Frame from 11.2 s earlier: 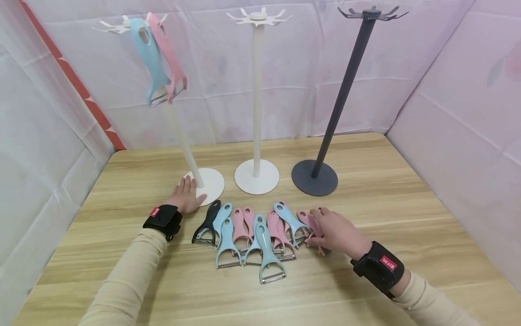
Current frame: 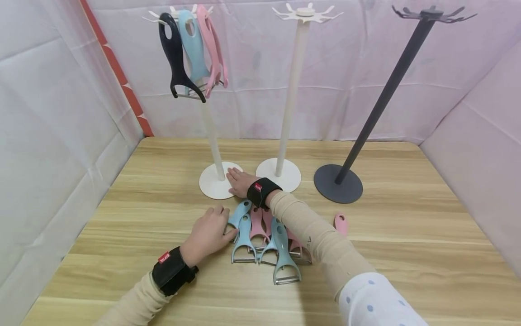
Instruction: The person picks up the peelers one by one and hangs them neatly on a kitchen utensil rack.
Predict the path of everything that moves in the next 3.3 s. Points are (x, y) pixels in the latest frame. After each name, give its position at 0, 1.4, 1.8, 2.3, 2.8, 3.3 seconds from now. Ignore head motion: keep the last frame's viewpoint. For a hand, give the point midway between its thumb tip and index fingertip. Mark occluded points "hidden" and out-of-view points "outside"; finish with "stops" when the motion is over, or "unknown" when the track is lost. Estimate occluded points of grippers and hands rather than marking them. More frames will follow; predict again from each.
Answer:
light blue peeler: (236, 217) (230, 221) (222, 209) (215, 186) (184, 143) (160, 90)
left hand: (239, 223) (227, 239) (226, 228) (222, 202) (195, 161) (178, 109)

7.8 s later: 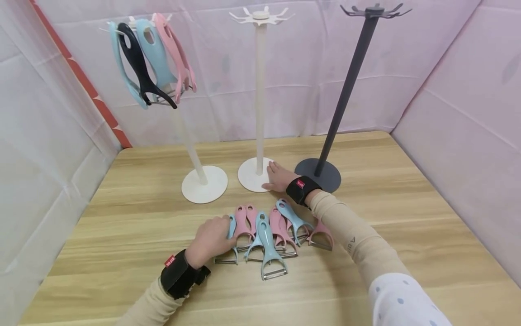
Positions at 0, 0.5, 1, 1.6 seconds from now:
light blue peeler: (230, 238) (221, 216) (230, 129) (246, 64)
left hand: (238, 237) (230, 213) (234, 124) (251, 59)

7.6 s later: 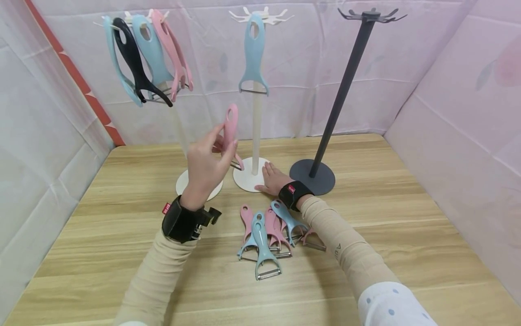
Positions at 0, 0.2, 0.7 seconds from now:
pink peeler: (230, 136) (227, 124) (226, 98)
left hand: (236, 132) (233, 121) (232, 95)

